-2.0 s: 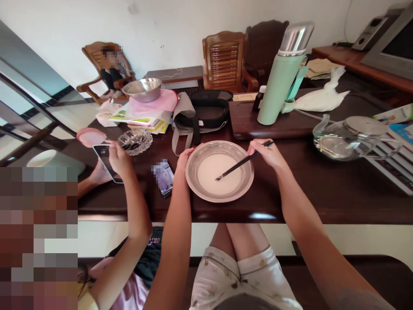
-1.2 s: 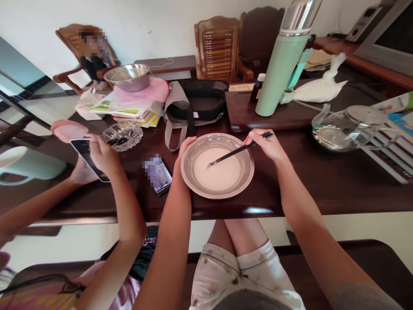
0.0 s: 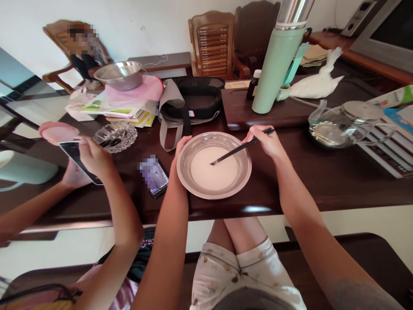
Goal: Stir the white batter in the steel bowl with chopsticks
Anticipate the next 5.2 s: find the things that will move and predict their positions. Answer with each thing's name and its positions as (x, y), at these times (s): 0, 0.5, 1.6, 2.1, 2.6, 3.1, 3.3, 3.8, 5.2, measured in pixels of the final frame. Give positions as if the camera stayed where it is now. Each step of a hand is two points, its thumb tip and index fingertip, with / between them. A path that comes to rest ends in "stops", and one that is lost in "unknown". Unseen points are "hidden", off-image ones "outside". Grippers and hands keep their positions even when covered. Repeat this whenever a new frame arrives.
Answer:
pair of black chopsticks: (243, 146) (237, 152) (236, 152) (238, 146) (243, 149) (236, 153) (242, 146) (239, 152) (243, 147)

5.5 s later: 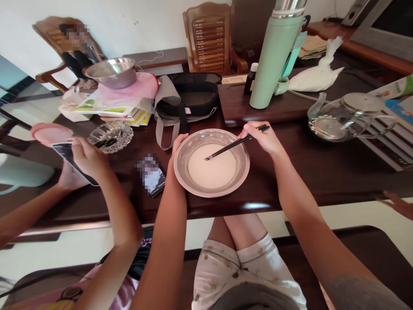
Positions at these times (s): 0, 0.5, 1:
left hand: (188, 137)/(189, 134) (67, 131)/(113, 132) (66, 130)/(110, 128)

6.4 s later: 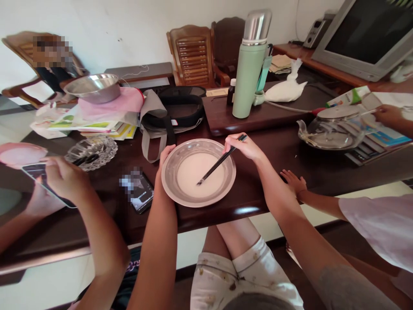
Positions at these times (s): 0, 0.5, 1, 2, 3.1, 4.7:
pair of black chopsticks: (221, 160) (221, 153) (223, 159) (224, 157) (221, 160) (218, 150)
left hand: (179, 145)/(179, 146) (179, 145)/(178, 148) (136, 142)/(143, 148) (46, 148)/(81, 154) (49, 160)/(62, 161) unknown

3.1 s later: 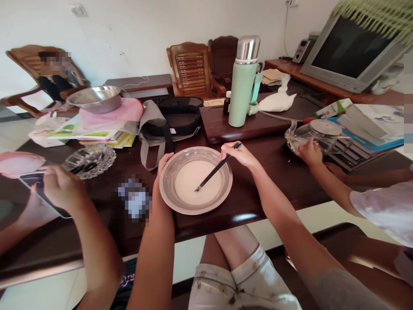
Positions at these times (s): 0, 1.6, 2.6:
pair of black chopsticks: (218, 167) (216, 157) (211, 161)

